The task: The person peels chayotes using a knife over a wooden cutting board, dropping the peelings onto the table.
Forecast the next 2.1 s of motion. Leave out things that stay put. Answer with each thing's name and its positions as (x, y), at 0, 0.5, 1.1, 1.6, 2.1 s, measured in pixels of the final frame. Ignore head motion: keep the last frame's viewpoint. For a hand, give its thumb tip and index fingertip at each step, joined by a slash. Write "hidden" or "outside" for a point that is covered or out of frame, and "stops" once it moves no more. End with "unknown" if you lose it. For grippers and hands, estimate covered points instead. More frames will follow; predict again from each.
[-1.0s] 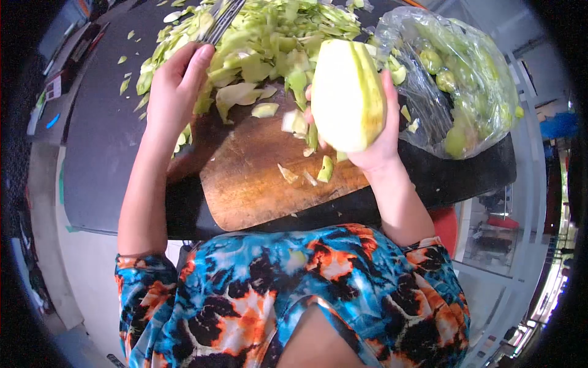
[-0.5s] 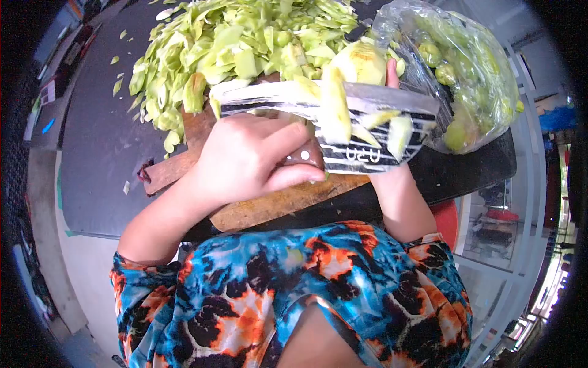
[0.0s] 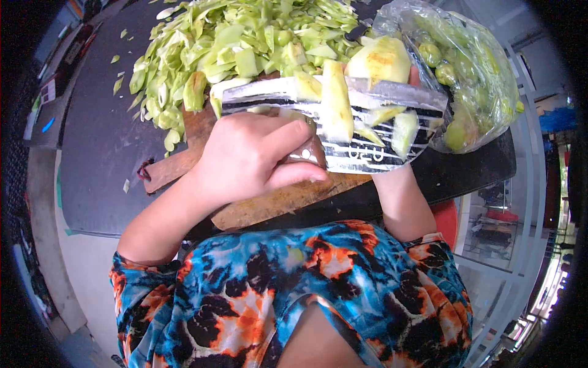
striped knife with wooden handle: (338, 125) (318, 106) (284, 48) (268, 39) (259, 31)
peeled chayote: (378, 70) (383, 54) (398, 66) (379, 68) (386, 79)
left hand: (319, 183)/(293, 147) (299, 153)/(272, 135) (261, 103)/(240, 105) (245, 87)/(232, 90) (236, 80)/(229, 87)
right hand: (417, 73)/(364, 46) (396, 64)/(363, 52) (393, 59)/(411, 50) (377, 89)/(390, 53) (388, 94)/(385, 57)

